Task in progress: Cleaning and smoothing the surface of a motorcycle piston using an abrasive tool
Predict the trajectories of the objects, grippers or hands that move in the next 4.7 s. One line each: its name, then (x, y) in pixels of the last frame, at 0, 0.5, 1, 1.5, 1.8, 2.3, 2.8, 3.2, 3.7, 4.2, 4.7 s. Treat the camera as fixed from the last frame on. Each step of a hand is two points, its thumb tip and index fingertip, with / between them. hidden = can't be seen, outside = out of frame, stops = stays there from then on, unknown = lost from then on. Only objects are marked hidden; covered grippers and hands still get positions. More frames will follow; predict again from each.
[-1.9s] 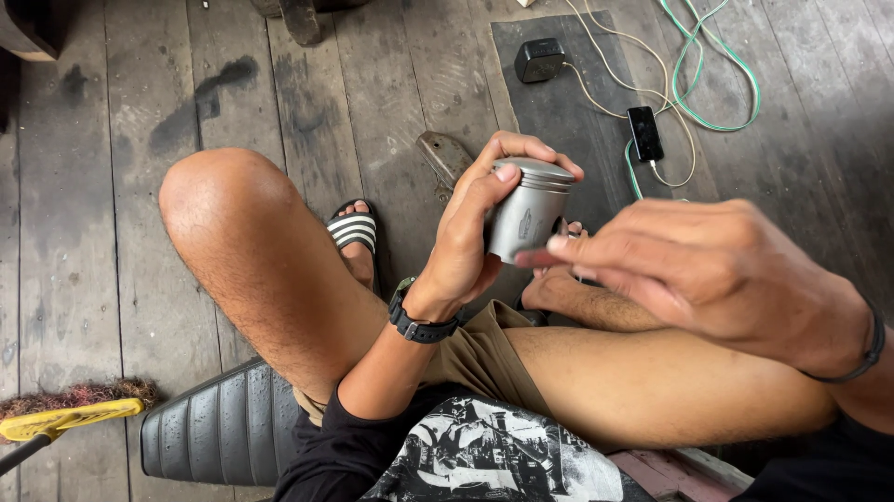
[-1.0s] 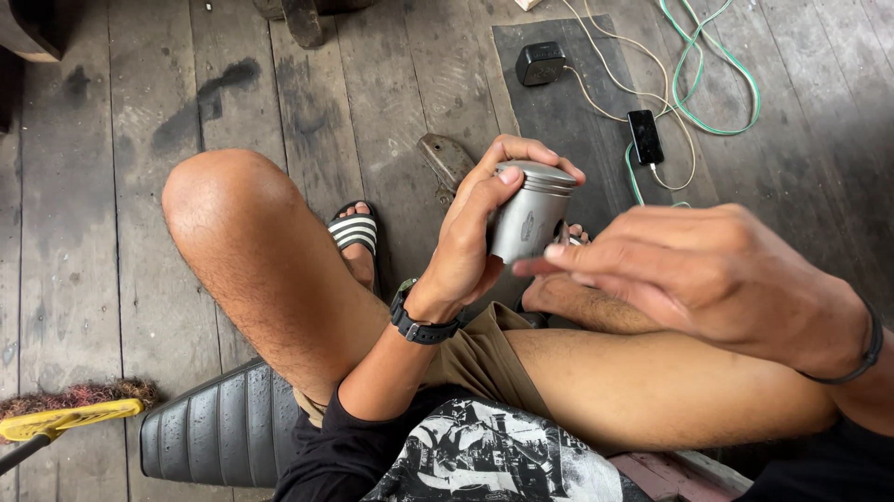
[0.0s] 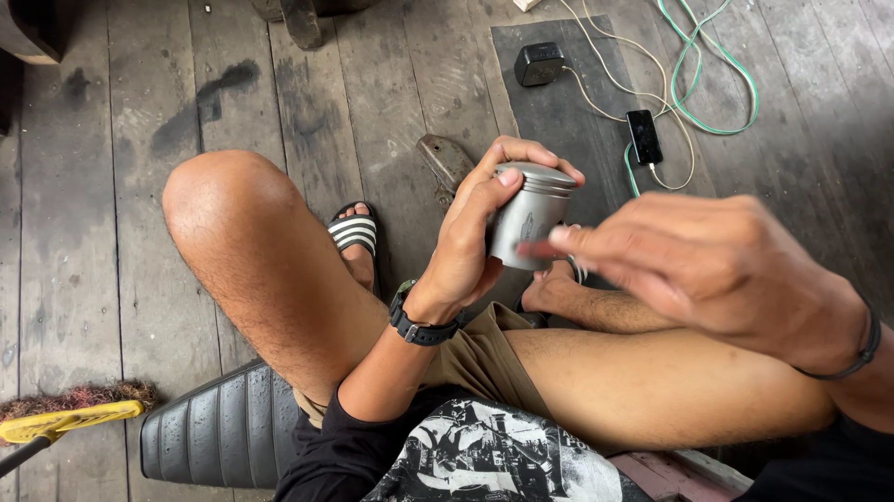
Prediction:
small red-handled abrasive brush: (546, 250) (542, 264) (557, 217) (545, 256) (546, 245) (543, 262) (558, 219) (549, 245) (553, 230) (543, 262) (560, 209)
right hand: (584, 271)/(565, 242) (582, 282)/(557, 258) (595, 241)/(578, 213) (582, 282)/(556, 252) (586, 261)/(561, 239) (583, 279)/(545, 254) (594, 237)/(579, 212) (589, 264)/(565, 239) (592, 250)/(567, 226) (584, 283)/(558, 253) (598, 229)/(582, 201)

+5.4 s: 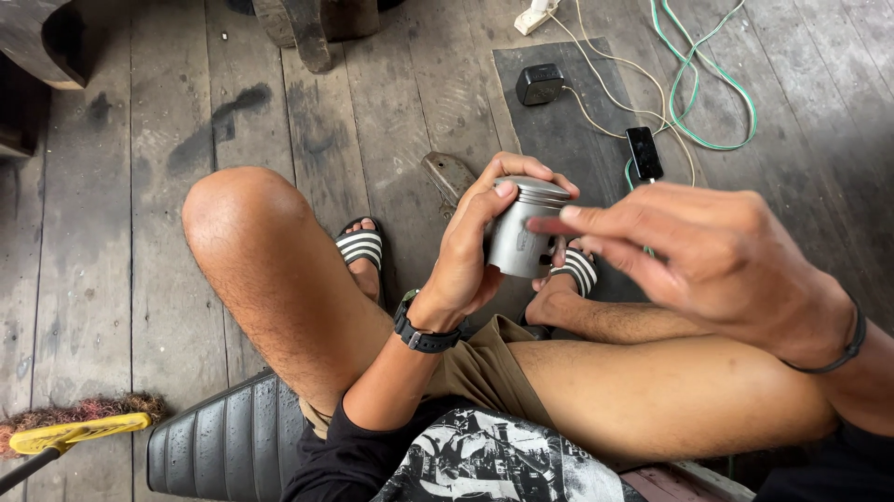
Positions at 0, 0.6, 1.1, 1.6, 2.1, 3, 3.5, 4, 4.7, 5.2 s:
small red-handled abrasive brush: (556, 226) (563, 217) (546, 251) (556, 234) (555, 226) (544, 253) (544, 254) (556, 221) (557, 220) (541, 259)
right hand: (587, 257)/(563, 230) (597, 241)/(581, 214) (581, 279)/(560, 248) (589, 264)/(571, 238) (589, 247)/(571, 223) (579, 274)/(552, 247) (579, 275)/(560, 249) (593, 239)/(580, 217) (593, 240)/(578, 216) (579, 287)/(551, 252)

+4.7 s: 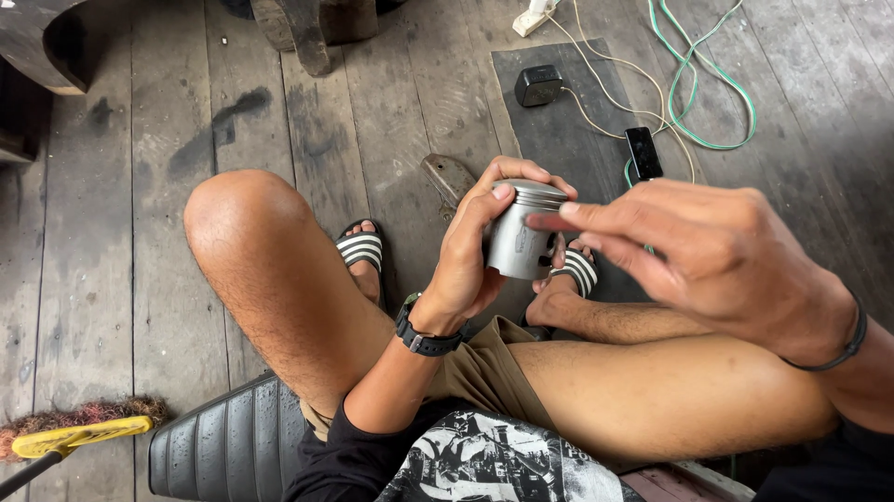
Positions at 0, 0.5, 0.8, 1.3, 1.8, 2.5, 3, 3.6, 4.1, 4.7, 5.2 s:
small red-handled abrasive brush: (555, 222) (539, 260) (542, 258) (550, 240) (553, 224) (548, 241) (547, 241) (541, 261) (547, 237) (549, 223) (533, 272)
right hand: (591, 241)/(575, 217) (578, 288)/(548, 254) (576, 282)/(547, 250) (582, 262)/(560, 234) (586, 247)/(569, 221) (584, 255)/(561, 232) (581, 263)/(558, 234) (577, 279)/(557, 256) (577, 259)/(561, 233) (583, 237)/(571, 222) (568, 281)/(542, 260)

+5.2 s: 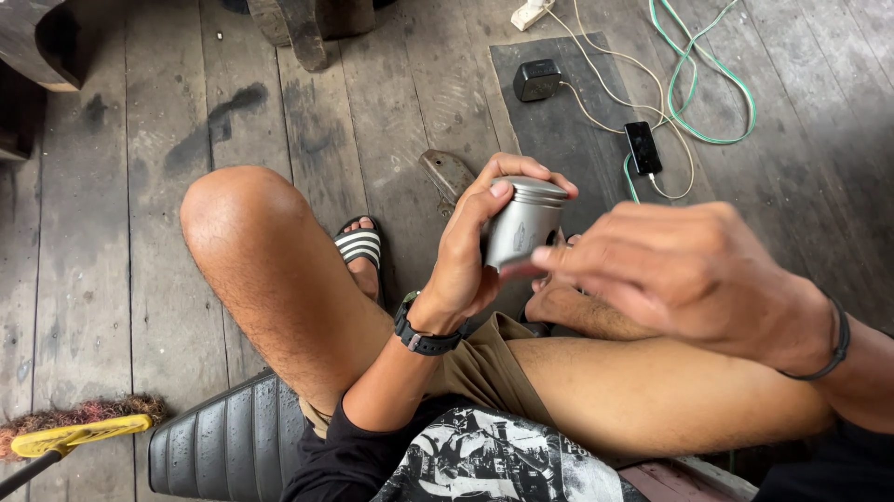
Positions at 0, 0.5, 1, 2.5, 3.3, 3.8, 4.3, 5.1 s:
small red-handled abrasive brush: (531, 268) (535, 250) (542, 234) (539, 249) (534, 266) (555, 216) (539, 265) (526, 248)
right hand: (566, 277)/(540, 256) (567, 265)/(547, 245) (570, 245)/(557, 228) (573, 269)/(550, 245) (572, 283)/(545, 259) (584, 234)/(573, 211) (570, 286)/(549, 259) (561, 271)/(535, 243)

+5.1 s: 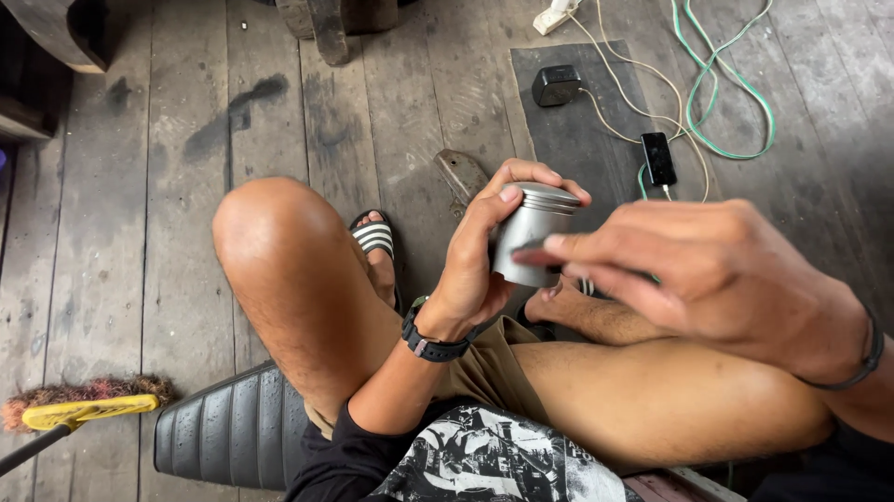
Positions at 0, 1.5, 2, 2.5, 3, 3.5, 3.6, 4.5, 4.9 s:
silver metal piston: (535, 234) outside (487, 46) (486, 47) (481, 53) (500, 62) (500, 64) (474, 55) (475, 51)
small red-handled abrasive brush: (542, 257) outside (492, 42) (508, 21) (489, 30) (512, 56) (516, 47) (481, 19) (477, 37)
left hand: (517, 189)/(556, 187) outside outside/(509, 11) (479, 4)/(506, 14) (474, 12)/(500, 19) (494, 19)/(522, 28) (494, 20)/(521, 31) (461, 16)/(487, 21) (462, 12)/(491, 19)
right hand: (576, 281)/(551, 252) (561, 8)/outside (523, 56)/(504, 34) (538, 40)/(517, 8) (517, 47)/(494, 17) (542, 71)/(524, 42) (548, 61)/(528, 34) (511, 34)/(486, 4) (505, 51)/(481, 22)

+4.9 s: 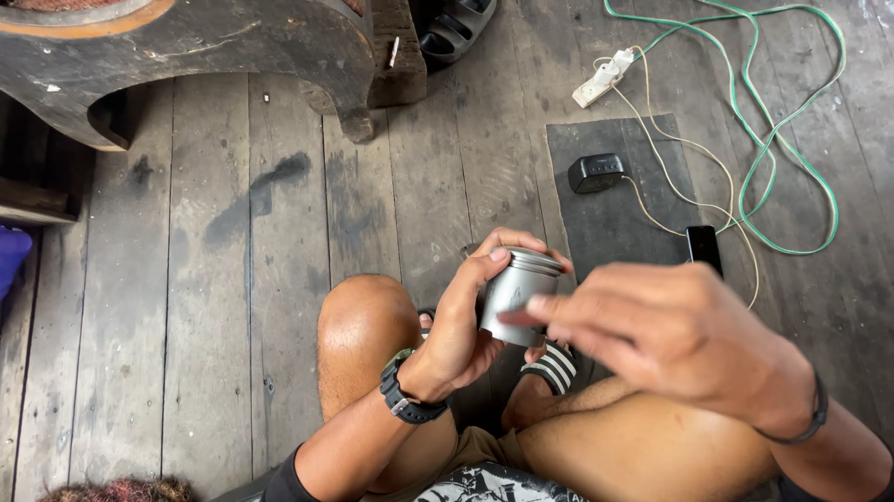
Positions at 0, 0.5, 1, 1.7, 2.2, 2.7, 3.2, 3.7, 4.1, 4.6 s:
silver metal piston: (521, 296) (524, 302) (529, 306) (531, 305) (544, 307) (503, 320) (385, 293) (410, 180) (423, 185) (574, 336)
small red-handled abrasive brush: (527, 318) (541, 297) (546, 302) (532, 346) (548, 335) (521, 347) (386, 277) (421, 146) (444, 151) (604, 325)
left hand: (508, 253)/(540, 252) (515, 260)/(547, 261) (518, 263)/(548, 261) (520, 263)/(551, 264) (534, 259)/(567, 255) (476, 272)/(516, 261) (334, 287)/(352, 233) (350, 446)/(340, 449) (343, 456)/(342, 459) (339, 455)/(343, 451)
right hand: (559, 336)/(533, 308) (579, 314)/(559, 292) (584, 321)/(557, 297) (569, 363)/(543, 337) (587, 360)/(559, 327) (551, 373)/(524, 333) (404, 326)/(331, 263) (410, 210)/(378, 143) (419, 217)/(407, 133) (569, 368)/(569, 280)

